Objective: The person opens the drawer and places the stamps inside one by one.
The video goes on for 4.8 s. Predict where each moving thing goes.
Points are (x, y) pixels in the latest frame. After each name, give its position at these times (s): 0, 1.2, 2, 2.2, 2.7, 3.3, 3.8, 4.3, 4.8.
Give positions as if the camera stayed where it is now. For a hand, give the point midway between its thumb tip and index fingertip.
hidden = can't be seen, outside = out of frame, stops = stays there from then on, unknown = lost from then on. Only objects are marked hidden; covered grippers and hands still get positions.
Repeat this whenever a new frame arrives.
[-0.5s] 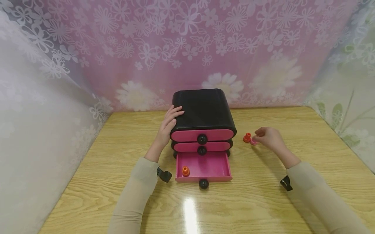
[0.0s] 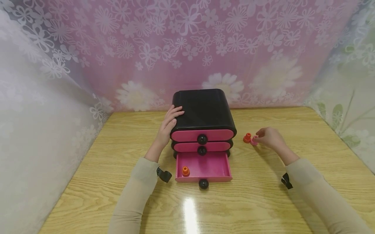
pink stamp: (255, 140) (252, 142) (239, 151) (235, 153) (224, 157) (214, 162) (203, 168) (201, 171) (201, 171)
right hand: (258, 137) (256, 140) (244, 149) (239, 151) (228, 156) (217, 162) (207, 167) (203, 170) (205, 169)

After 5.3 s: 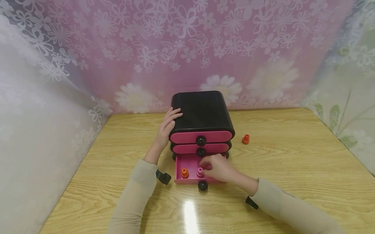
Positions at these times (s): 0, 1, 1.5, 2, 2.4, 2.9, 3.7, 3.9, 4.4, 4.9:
red stamp: (246, 139) (246, 139) (246, 139) (246, 139) (246, 139) (246, 139) (247, 140) (245, 143) (237, 156) (221, 163)
right hand: (205, 169) (232, 151) (247, 143) (254, 136) (253, 135) (251, 136) (252, 138) (251, 141) (242, 155) (226, 162)

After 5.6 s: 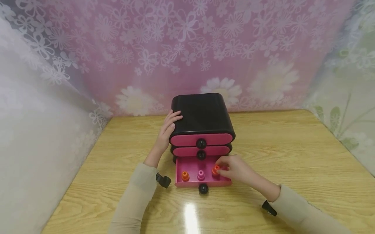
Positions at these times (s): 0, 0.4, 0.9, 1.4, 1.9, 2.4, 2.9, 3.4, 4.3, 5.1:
pink drawer with black knob: (203, 174) (203, 174) (203, 174) (203, 174) (203, 174) (203, 174) (203, 174) (202, 172) (201, 168) (200, 163)
right hand: (221, 170) (220, 172) (220, 174) (220, 173) (218, 178) (214, 194) (211, 198) (209, 191) (208, 180) (207, 170)

